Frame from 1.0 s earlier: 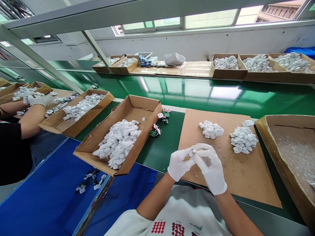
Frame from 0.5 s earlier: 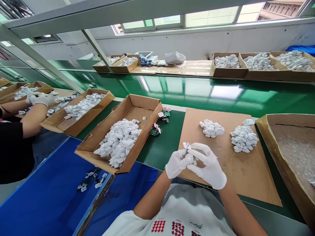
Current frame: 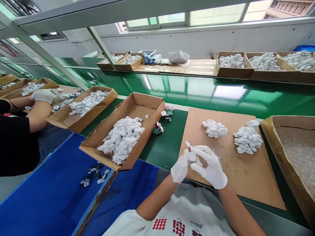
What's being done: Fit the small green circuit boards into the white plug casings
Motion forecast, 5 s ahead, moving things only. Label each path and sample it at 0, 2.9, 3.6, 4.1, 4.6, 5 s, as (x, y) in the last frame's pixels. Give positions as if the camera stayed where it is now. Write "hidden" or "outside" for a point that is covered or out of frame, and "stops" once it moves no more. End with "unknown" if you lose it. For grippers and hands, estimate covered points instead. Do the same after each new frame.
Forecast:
small green circuit board with wired white plate: (190, 147) (181, 152) (184, 160) (179, 154) (187, 149) (189, 147)

